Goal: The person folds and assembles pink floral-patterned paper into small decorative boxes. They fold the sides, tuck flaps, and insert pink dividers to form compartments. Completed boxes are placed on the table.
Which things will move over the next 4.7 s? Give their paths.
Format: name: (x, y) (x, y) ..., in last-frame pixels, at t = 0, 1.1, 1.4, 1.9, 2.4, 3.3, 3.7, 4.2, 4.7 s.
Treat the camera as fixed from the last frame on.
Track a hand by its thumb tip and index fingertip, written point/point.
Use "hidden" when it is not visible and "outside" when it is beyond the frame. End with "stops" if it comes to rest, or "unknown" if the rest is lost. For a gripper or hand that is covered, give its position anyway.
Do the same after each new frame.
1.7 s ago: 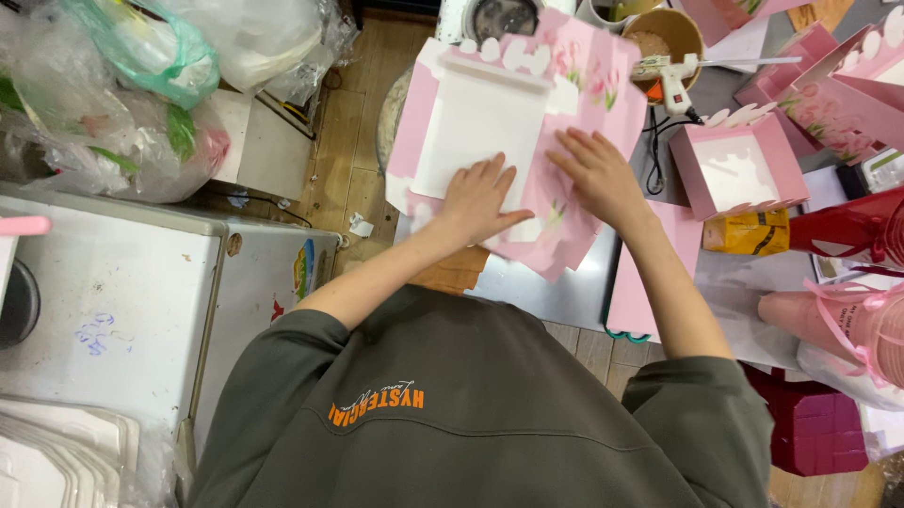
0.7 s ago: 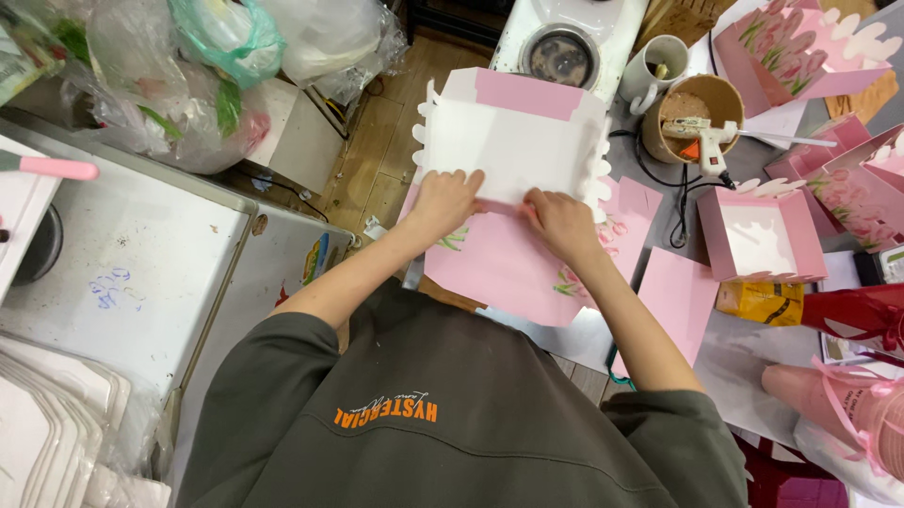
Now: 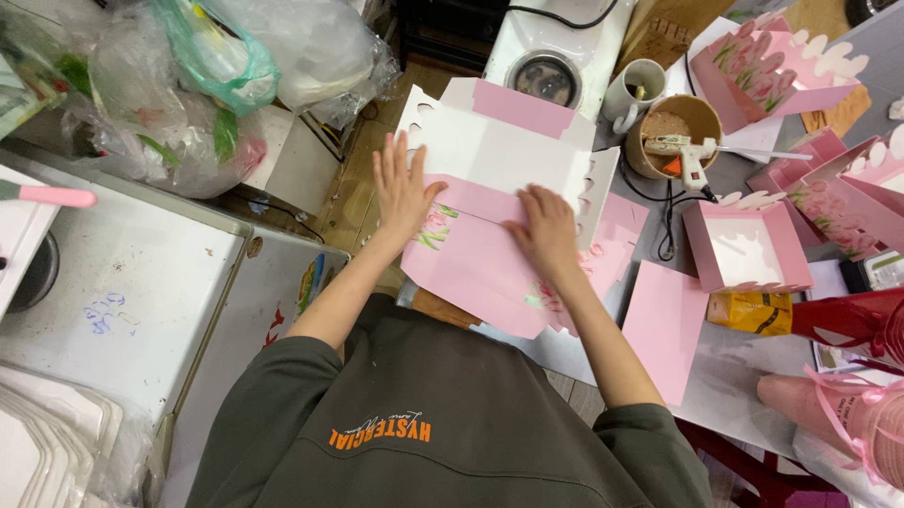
pink tulip-print paper box: (503, 158) (515, 171) (525, 186) (511, 236) (502, 235) (503, 253) (508, 256) (504, 244) (502, 242)
left hand: (448, 185)/(418, 143) (431, 192)/(416, 173) (450, 210)/(446, 194) (443, 196)/(444, 189) (429, 188)/(431, 184) (449, 193)/(452, 189) (442, 192)/(459, 184) (451, 172)/(460, 163) (451, 160)/(466, 152)
right hand: (510, 219)/(523, 191) (458, 223)/(460, 216) (457, 221)/(472, 218) (540, 186)/(552, 166) (563, 174)/(568, 138) (562, 199)/(569, 199) (578, 194)/(577, 188) (559, 214)/(576, 199) (558, 191)/(562, 185)

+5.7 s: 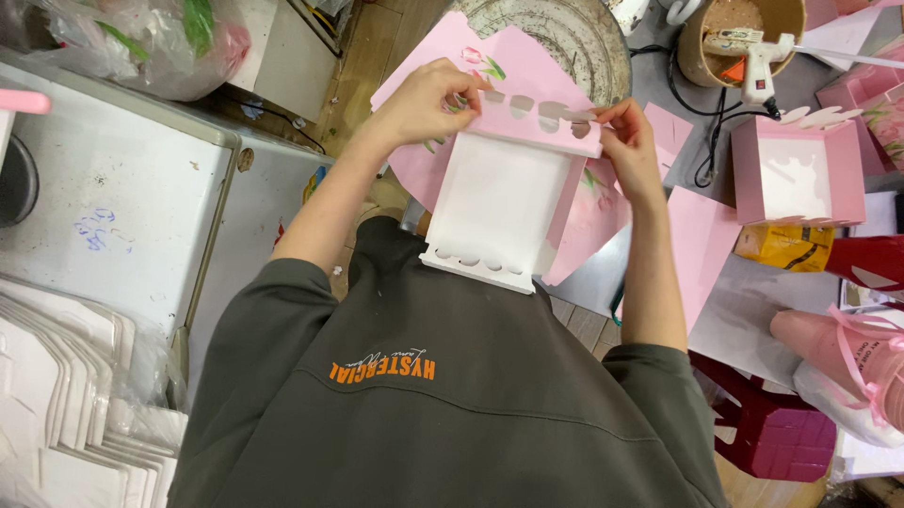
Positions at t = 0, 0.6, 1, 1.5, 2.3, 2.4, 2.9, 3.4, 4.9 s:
pink tulip-print paper box: (506, 190) (505, 193) (504, 192) (504, 192) (504, 187) (503, 183) (502, 183) (519, 162) (543, 106)
left hand: (466, 114)/(472, 107) (474, 120)/(481, 88) (469, 93)/(483, 87) (472, 101)/(479, 87) (475, 80)/(488, 69) (471, 80)/(482, 77) (472, 74)/(482, 70) (494, 52)/(514, 41) (466, 147)/(460, 126)
right hand: (595, 127)/(604, 121) (570, 143)/(592, 122) (570, 136)/(588, 114) (569, 136)/(588, 113) (572, 118)/(583, 104) (573, 117)/(584, 102) (585, 117)/(586, 108) (586, 103)/(591, 90) (597, 153)/(605, 152)

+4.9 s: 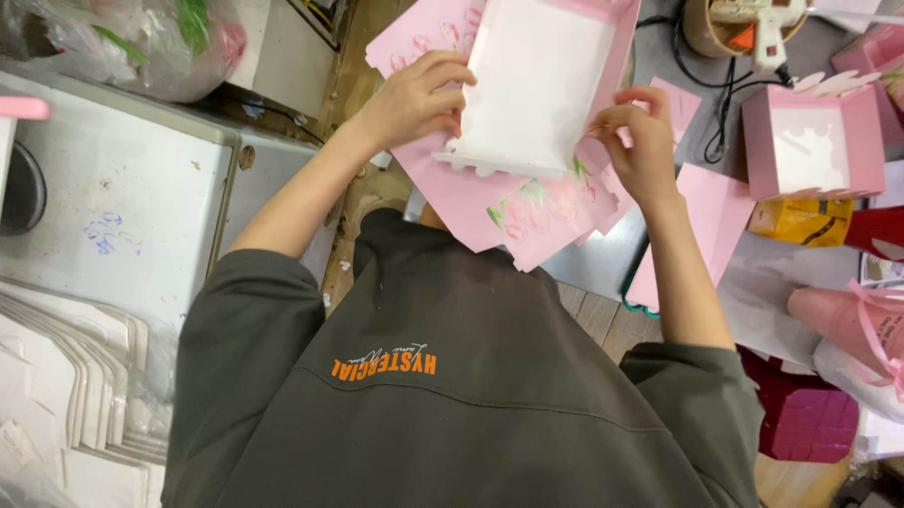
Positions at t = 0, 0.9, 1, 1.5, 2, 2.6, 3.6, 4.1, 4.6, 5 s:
pink tulip-print paper box: (537, 82) (554, 52) (544, 57) (535, 69) (530, 126) (509, 154) (492, 154) (493, 153) (493, 147) (488, 144)
left hand: (459, 130)/(452, 108) (463, 19)/(457, 34) (467, 25)/(455, 35) (469, 55)/(474, 12) (530, 230)/(528, 145) (570, 139)/(559, 96) (541, 194)/(530, 132) (542, 174)/(531, 98) (542, 129)/(539, 108) (544, 134)/(523, 89)
right hand: (595, 129)/(603, 127) (642, 97)/(644, 83) (639, 79)/(635, 91) (624, 68)/(644, 68) (635, 115)/(643, 104) (605, 119)/(592, 93) (579, 129)/(582, 94) (578, 123)/(580, 89) (564, 118)/(575, 84) (580, 125)/(577, 86)

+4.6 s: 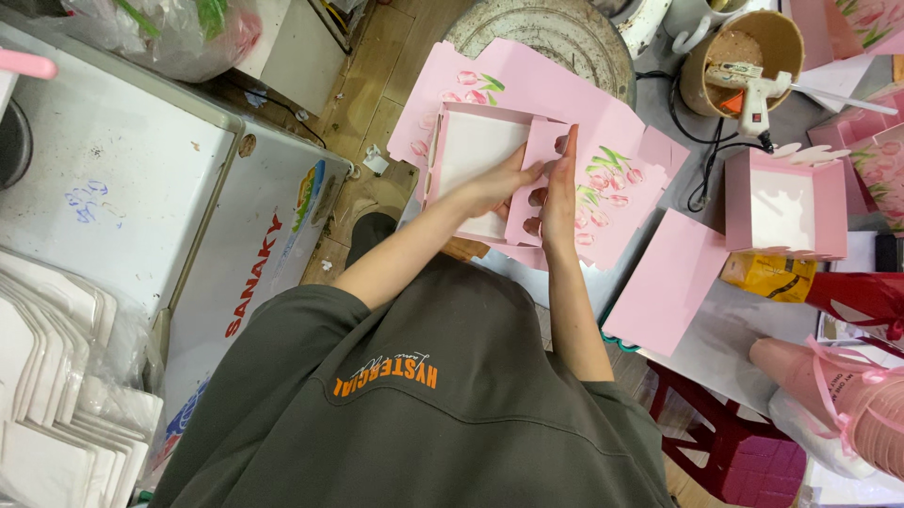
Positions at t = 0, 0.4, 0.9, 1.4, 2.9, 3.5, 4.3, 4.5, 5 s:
pink tulip-print paper box: (494, 175) (490, 172) (488, 176) (523, 107) (536, 103) (547, 91) (557, 79) (575, 97) outside
pink tulip-print paper box blank: (537, 127) (537, 127) (537, 127) (537, 127) (537, 127) (537, 127) (537, 127) (537, 127) (497, 163)
left hand: (542, 165)/(541, 144) (544, 169)/(528, 125) (533, 241)/(537, 187) (491, 176)/(495, 165) (459, 154)/(458, 149) (466, 129)/(463, 113) (468, 133)/(462, 132) (475, 145)/(468, 144) (455, 272)/(500, 216)
right hand: (565, 159)/(578, 128) (580, 167)/(579, 131) (576, 175)/(576, 133) (587, 176)/(593, 166) (560, 185)/(566, 175) (540, 190)/(553, 181) (580, 168)/(612, 141) (594, 189)/(632, 162) (826, 290)/(878, 301)

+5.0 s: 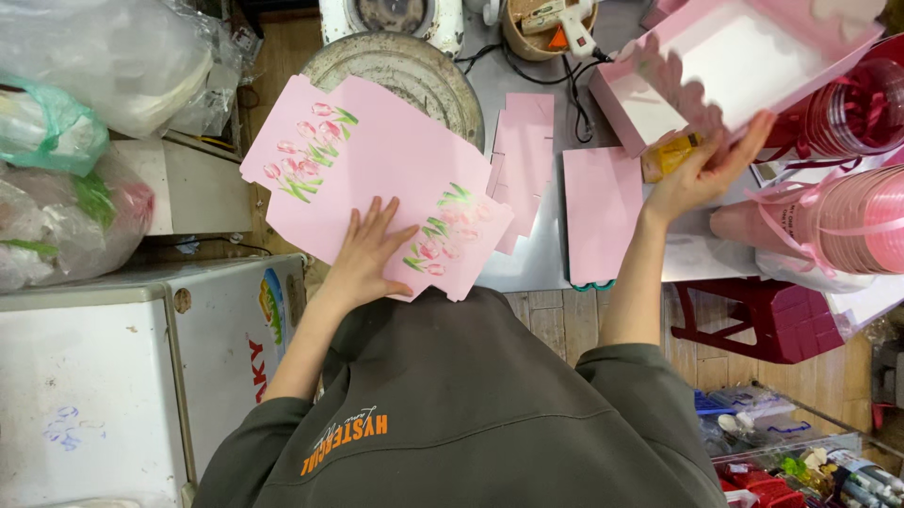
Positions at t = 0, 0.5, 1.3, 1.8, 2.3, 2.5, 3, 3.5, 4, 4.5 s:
pink tulip-print paper box: (749, 59) (685, 84) (676, 72) stops
pink tulip-print paper box blank: (379, 183) (369, 167) (387, 141) (379, 131) (374, 145) (364, 139) (380, 148) (364, 140) (350, 145) (353, 115)
left hand: (407, 294)/(415, 224) (373, 245)/(379, 226) (383, 243)/(366, 200) (385, 178)/(380, 164) (346, 108)/(304, 54) (341, 58)/(294, 15) (421, 181)/(409, 149) (360, 160)/(338, 125) (279, 158)/(242, 185) (322, 179)/(342, 164)
right hand: (715, 131)/(760, 115) (652, 133)/(670, 111) (436, 239)/(414, 201) (426, 172)/(422, 140) (369, 219)/(372, 176) (365, 190)/(348, 178) (430, 217)/(413, 187) (374, 186)/(359, 128) (355, 201)/(348, 157) (446, 161)/(435, 162)

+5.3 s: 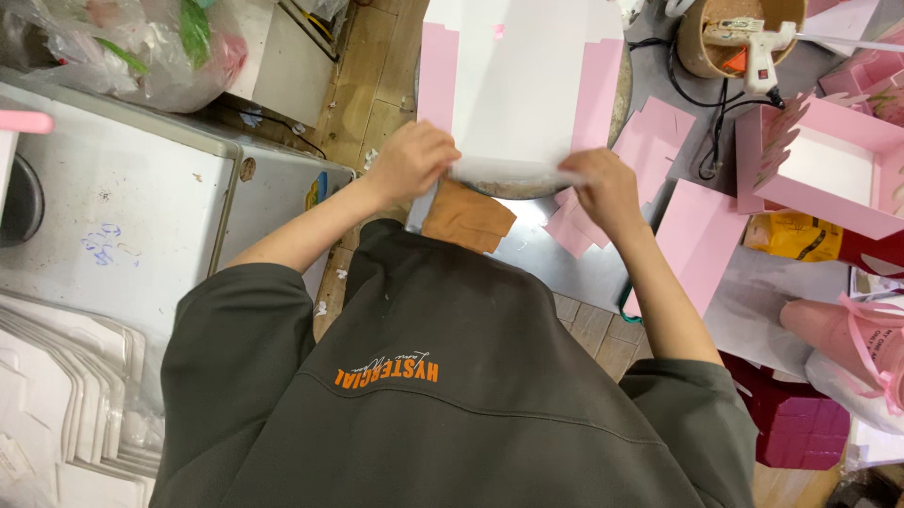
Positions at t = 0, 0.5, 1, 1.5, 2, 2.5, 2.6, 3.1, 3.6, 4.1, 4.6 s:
pink tulip-print paper box blank: (520, 82) (525, 75) (521, 74) (513, 89) (525, 57) (523, 89) (527, 92) (512, 85) (516, 80) (527, 61) (526, 64)
left hand: (448, 164)/(455, 150) (474, 152)/(488, 79) (470, 148)/(466, 140) (462, 171)/(483, 150) (479, 122)/(461, 46) (494, 67)/(513, 2) (517, 117)/(534, 56) (497, 202)/(514, 139) (439, 161)/(464, 130) (472, 98)/(464, 43) (489, 130)/(492, 49)
right hand: (569, 174)/(567, 159) (534, 163)/(562, 92) (547, 166)/(547, 152) (544, 178)/(535, 166) (538, 139)/(577, 84) (482, 177)/(498, 130) (485, 169)/(492, 131) (623, 144)/(588, 109) (563, 192)/(558, 135) (573, 119)/(598, 81) (517, 136)/(560, 62)

